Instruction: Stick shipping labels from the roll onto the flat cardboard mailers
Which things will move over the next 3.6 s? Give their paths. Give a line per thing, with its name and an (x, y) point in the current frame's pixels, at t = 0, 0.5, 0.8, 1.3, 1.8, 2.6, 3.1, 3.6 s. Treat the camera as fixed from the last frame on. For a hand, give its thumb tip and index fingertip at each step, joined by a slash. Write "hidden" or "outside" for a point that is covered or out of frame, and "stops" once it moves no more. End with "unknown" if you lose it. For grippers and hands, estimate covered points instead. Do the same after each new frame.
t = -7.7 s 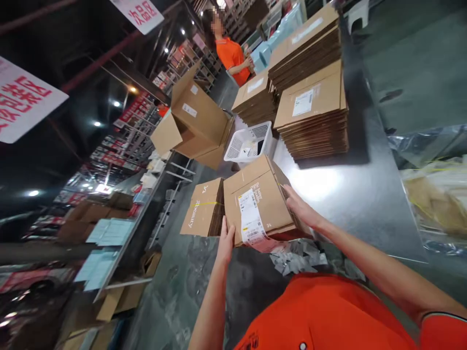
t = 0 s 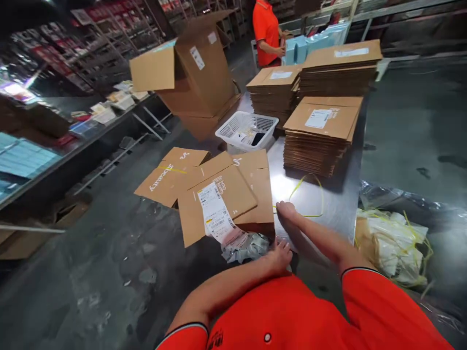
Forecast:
yellow plastic strap: (305, 194) (409, 234) (363, 231) stops
folded strip of shipping labels: (218, 216) (218, 216) (222, 215) (213, 215) (213, 215) (224, 221) (222, 248) (144, 262)
flat cardboard mailer: (217, 199) (217, 199) (217, 199) (234, 192) (234, 191) (223, 195) stops
left hand: (291, 267)/(292, 257) (294, 276)/(300, 263) (217, 215)/(222, 209) (207, 204)/(194, 192) (202, 200)/(197, 187) (222, 228)/(224, 231) (222, 254)/(229, 263) (155, 266)/(160, 260)
right hand: (276, 212)/(278, 207) (411, 216)/(413, 221) unknown

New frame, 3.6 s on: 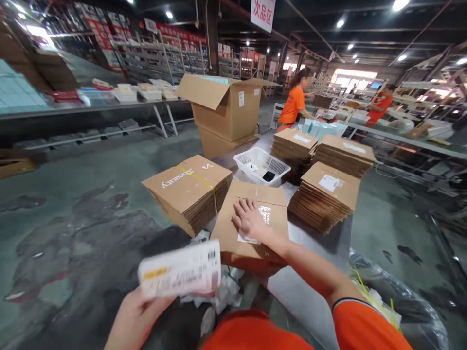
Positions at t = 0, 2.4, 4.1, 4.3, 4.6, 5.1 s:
folded strip of shipping labels: (181, 270) (261, 290) (245, 257) (258, 264) (269, 268) (245, 269)
flat cardboard mailer: hidden (262, 220) hidden (345, 173) (344, 183) (344, 183)
white shipping label: (248, 231) (343, 183) (343, 183) hidden hidden hidden
white shipping label: hidden (255, 262) hidden (333, 170) (332, 175) (332, 175)
left hand: (178, 277)/(177, 272) (255, 279)/(243, 248) (242, 262)/(244, 262) (253, 269)/(254, 274) (260, 277)/(259, 283) (246, 250)/(239, 260)

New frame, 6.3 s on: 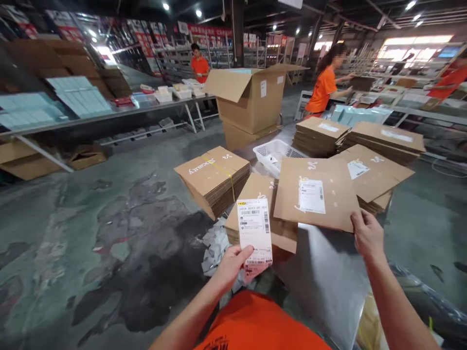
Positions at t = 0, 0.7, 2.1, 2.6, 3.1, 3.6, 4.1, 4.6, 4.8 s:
folded strip of shipping labels: (255, 236) (232, 223) (262, 245) (262, 246) (262, 245) (259, 246) (256, 256) (259, 265) (242, 278)
flat cardboard mailer: (315, 193) (364, 172) hidden hidden hidden hidden hidden hidden hidden
flat cardboard mailer: (263, 204) (274, 211) (369, 169) (367, 177) (374, 172) (341, 169) stops
white shipping label: (312, 195) (350, 171) hidden hidden hidden hidden hidden hidden hidden
white shipping label: hidden (266, 213) (357, 168) (354, 176) (363, 171) (348, 170) stops
white shipping label: hidden hidden hidden hidden hidden hidden (258, 245) (270, 218) (267, 218)
left hand: (252, 246)/(257, 251) (234, 231)/(234, 234) (261, 247)/(261, 250) (261, 247)/(260, 251) (261, 247)/(258, 259) (252, 254)/(252, 269) (255, 249)/(251, 247) (258, 277)/(257, 273) (243, 287)/(246, 284)
right hand: (349, 213)/(347, 210) (290, 236)/(294, 222) (362, 191)/(361, 183) (369, 204)/(366, 195) (346, 190)/(357, 185) (267, 228)/(268, 229) (254, 247)/(259, 255) (270, 208)/(270, 204) (268, 204)/(270, 192)

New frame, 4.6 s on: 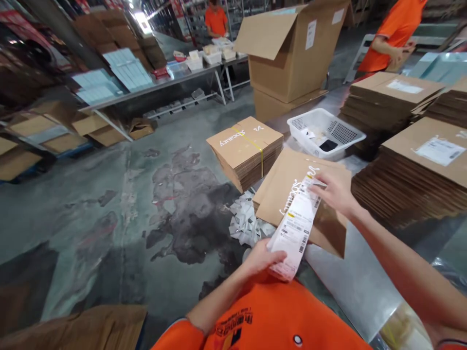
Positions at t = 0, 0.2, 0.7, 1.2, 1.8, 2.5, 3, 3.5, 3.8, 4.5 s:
folded strip of shipping labels: (289, 246) (271, 253) (284, 219) (310, 242) (293, 239) (252, 204) (284, 226) (298, 238) (296, 241) (268, 240)
flat cardboard mailer: (306, 197) (306, 197) (315, 199) outside (435, 143) (435, 143) (435, 143) hidden hidden hidden
flat cardboard mailer: hidden hidden hidden (304, 189) (304, 189) (304, 189) (319, 194) (459, 151) stops
white shipping label: (305, 201) (300, 200) (311, 201) outside (449, 147) (449, 147) (449, 147) hidden hidden hidden
white shipping label: hidden hidden hidden hidden (291, 231) (290, 196) (311, 196) (456, 150) stops
white shipping label: hidden hidden hidden hidden hidden hidden hidden hidden (299, 232) (298, 192)
left hand: (288, 258)/(286, 252) (272, 262)/(274, 260) (287, 229)/(287, 226) (313, 248)/(310, 247) (296, 224)/(288, 226) (253, 214)/(254, 216) (283, 232)/(284, 230) (304, 245)/(300, 255) (302, 236)/(298, 221) (263, 241)/(262, 247)
right hand: (308, 190)/(308, 186) (304, 185)/(308, 172) (342, 225)/(345, 213) outside (298, 224)/(299, 234) (281, 190)/(283, 179) (366, 213)/(361, 209) (425, 179)/(426, 170) (303, 221)/(304, 233) (300, 180)/(305, 169)

